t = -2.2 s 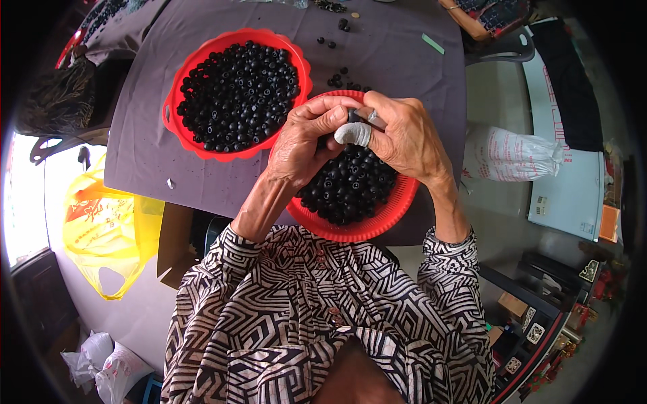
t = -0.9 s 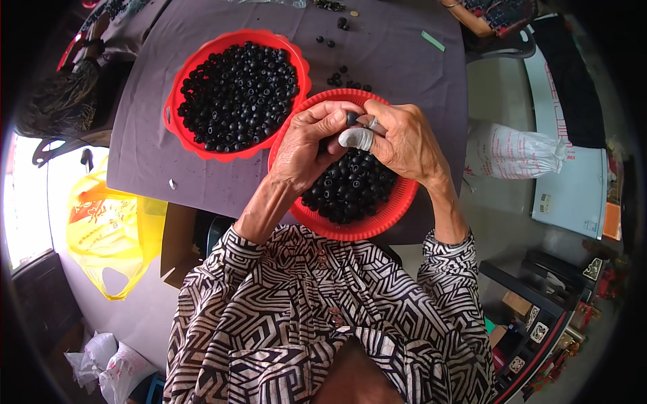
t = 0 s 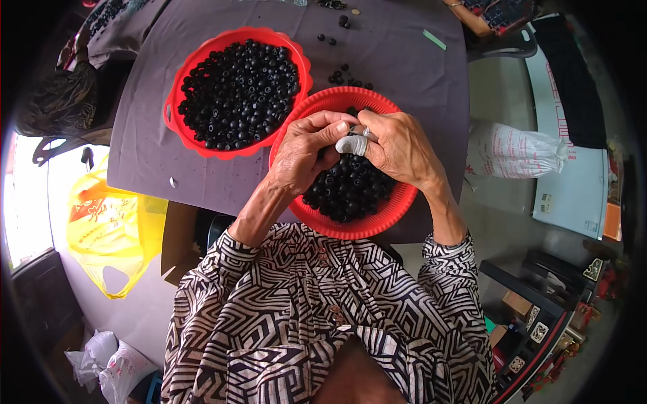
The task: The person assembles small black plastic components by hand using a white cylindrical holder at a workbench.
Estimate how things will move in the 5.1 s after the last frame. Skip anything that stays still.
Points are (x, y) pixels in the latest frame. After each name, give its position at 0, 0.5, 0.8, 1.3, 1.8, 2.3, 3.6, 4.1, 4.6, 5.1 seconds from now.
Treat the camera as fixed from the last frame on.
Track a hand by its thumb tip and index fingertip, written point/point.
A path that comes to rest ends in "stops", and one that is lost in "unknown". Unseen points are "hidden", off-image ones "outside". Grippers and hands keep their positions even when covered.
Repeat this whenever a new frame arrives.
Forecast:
small white-handled knife: (376, 139) (387, 139) (384, 145) (385, 134) (382, 124) (378, 127) (377, 129) (384, 133) (381, 137) (385, 120)
small black bead: hidden (326, 128) (338, 129) (358, 123) (350, 113) (351, 117) (351, 116) hidden hidden hidden
small black bead: hidden (318, 134) (329, 133) hidden hidden hidden hidden (322, 131) (338, 125) (350, 116)
left hand: (345, 121)/(353, 121) (289, 91)/(343, 100) (301, 89)/(357, 97) (343, 113)/(353, 119) (339, 108)/(352, 107) (339, 109)/(352, 105) (339, 112)/(349, 108) (294, 92)/(343, 105) (320, 90)/(354, 96) (337, 111)/(351, 111)
right hand: (342, 145)/(374, 133) (361, 135)/(358, 119) (360, 136)/(344, 116) (373, 129)/(360, 109) (347, 135)/(373, 116) (338, 136)/(357, 109) (341, 131)/(367, 117) (358, 130)/(361, 113) (358, 131)/(347, 116) (356, 123)/(375, 112)

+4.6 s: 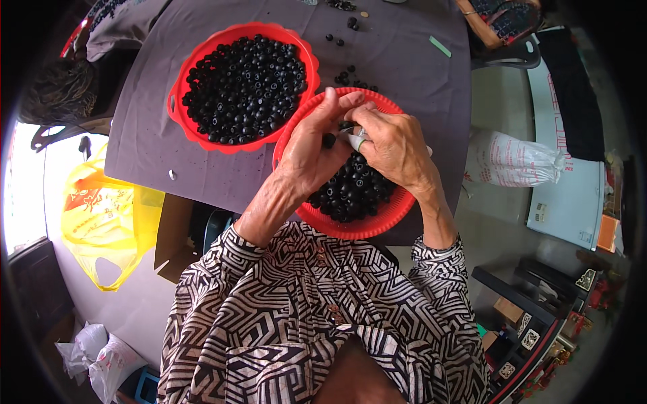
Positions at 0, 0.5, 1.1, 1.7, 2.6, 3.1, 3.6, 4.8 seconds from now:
small white-handled knife: (386, 140) (392, 123) (382, 124) (380, 126) (378, 128) (380, 128) (383, 129) (378, 139)
small black bead: (345, 125) (357, 117) (356, 111) (357, 114) (355, 113) (355, 114) (355, 114) hidden
small black bead: (329, 140) (326, 146) (326, 145) hidden hidden hidden hidden (340, 125)
left hand: (329, 90)/(362, 98) (345, 112)/(358, 113) (342, 103)/(355, 111) (345, 103)/(360, 114) (344, 104)/(356, 116) (345, 105)/(351, 119) (345, 107)/(357, 119) (320, 81)/(371, 94)
right hand: (363, 133)/(353, 117) (363, 125)/(382, 115) (344, 130)/(367, 108) (354, 122)/(370, 114) (345, 125)/(365, 112) (343, 126)/(370, 113) (346, 126)/(372, 114) (349, 134)/(346, 112)

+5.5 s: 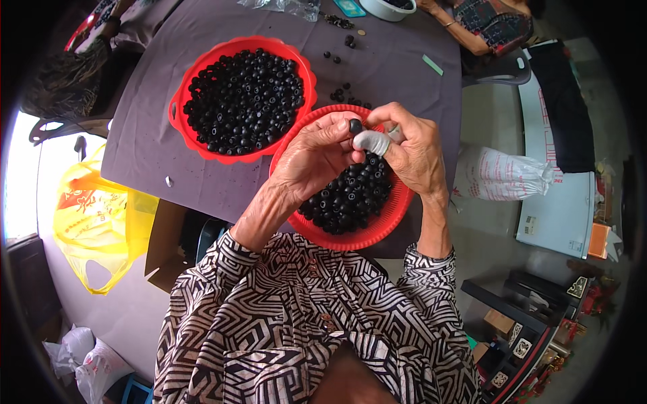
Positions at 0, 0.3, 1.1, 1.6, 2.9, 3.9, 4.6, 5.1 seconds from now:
small white-handled knife: (392, 135) (380, 137) (378, 140) (380, 139) (375, 138) (382, 131) (380, 160) (373, 143)
small black bead: (355, 126) (354, 124) (353, 126) (354, 125) (351, 126) (342, 132) (335, 135) (348, 133)
left hand: (342, 117)/(357, 120) (340, 115)/(356, 112) (340, 115)/(354, 115) (341, 117)/(355, 116) (336, 119)/(352, 116) (328, 126)/(342, 123) (326, 118)/(335, 117) (336, 125)/(346, 122)
right hand: (357, 134)/(367, 118) (342, 139)/(370, 125) (338, 140)/(366, 125) (339, 142)/(371, 126) (336, 140)/(365, 125) (358, 127)/(373, 129) (349, 145)/(341, 116) (341, 149)/(360, 132)

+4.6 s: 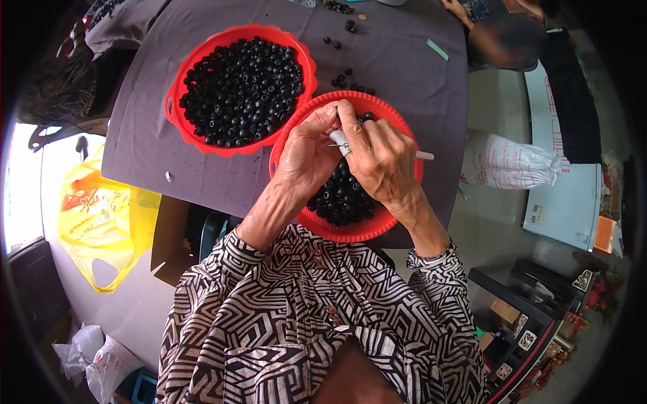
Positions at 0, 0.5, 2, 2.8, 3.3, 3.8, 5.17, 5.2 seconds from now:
small white-handled knife: (386, 150) (379, 133) (381, 121) (366, 117) (385, 119) (379, 119) (381, 132) (380, 132)
small black bead: (339, 124) (353, 122) hidden hidden hidden hidden hidden hidden
left hand: (329, 106)/(339, 105) (339, 114)/(350, 111) (354, 152)/(354, 142) (344, 142)/(346, 134) (356, 146)/(356, 135) (349, 136)/(347, 123) (285, 120)/(276, 97) (280, 119)/(269, 94)
right hand: (353, 134)/(345, 104) (345, 139)/(365, 121) (350, 118)/(373, 119) (340, 107)/(347, 120) (354, 105)/(367, 112) (355, 100)/(371, 110) (359, 124)/(372, 124) (358, 126)/(371, 126)

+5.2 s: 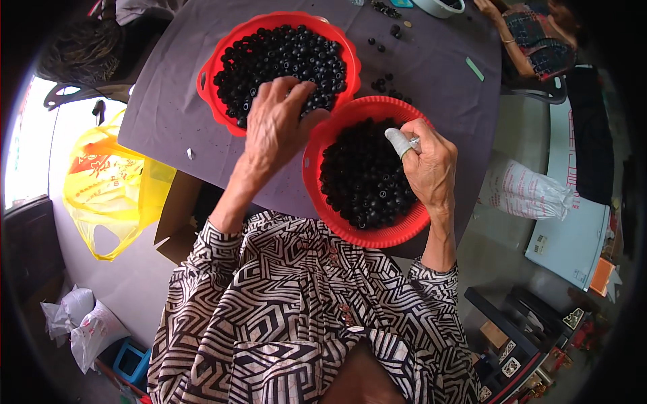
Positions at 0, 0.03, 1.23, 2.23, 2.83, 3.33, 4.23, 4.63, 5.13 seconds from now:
small white-handled knife: (416, 143) (414, 143) (471, 130) (445, 138) (446, 142) hidden hidden hidden hidden
handful of black beads: hidden hidden hidden (296, 80) (278, 74) (276, 82) (292, 95) (299, 93) (311, 90)
left hand: (321, 115)/(315, 91) (315, 113)/(308, 86) (323, 113)/(311, 84) (312, 87)/(306, 77) (270, 47)/(290, 52) (265, 61)/(283, 58) (288, 70)/(299, 67) (296, 68)/(309, 65) (310, 66)/(320, 66)
right hand: (396, 132)/(408, 134) (394, 133)/(407, 136) (450, 123)/(451, 122) (443, 138)/(447, 128) (442, 141)/(444, 132) (441, 141)/(444, 131) (444, 195)/(446, 204) (440, 198)/(443, 198) (447, 196)/(449, 192)

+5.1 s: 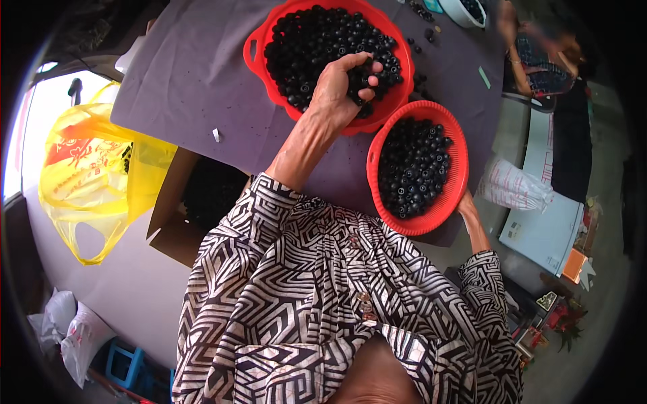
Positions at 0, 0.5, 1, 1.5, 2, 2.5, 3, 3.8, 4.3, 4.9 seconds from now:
small white-handled knife: hidden (452, 217) (475, 189) (447, 151) (447, 201) (416, 246) (453, 147) (453, 149) (459, 145) (465, 144)
handful of black beads: (359, 80) (332, 76) (330, 74) (322, 72) (352, 89) (402, 106) (415, 142) (410, 153) (414, 147) (425, 148)
small black bead: hidden hidden hidden hidden hidden hidden hidden (435, 142) (436, 131) (446, 131)
left hand: (364, 56)/(371, 58) (337, 47)/(350, 54) (336, 49)/(343, 48) (315, 44)/(334, 45) (344, 59)/(364, 61) (404, 78)/(421, 86) (429, 117)/(436, 122) (430, 129)/(431, 141) (431, 119)/(433, 132) (443, 121)/(447, 128)
right hand: (446, 188)/(446, 184) (445, 182)/(443, 187) (465, 157)/(464, 155) (437, 146)/(438, 146) (481, 167)/(446, 177) (434, 226)/(414, 243) (438, 143)/(439, 127) (435, 149)/(440, 137) (437, 139)/(444, 128) (448, 144)/(459, 137)

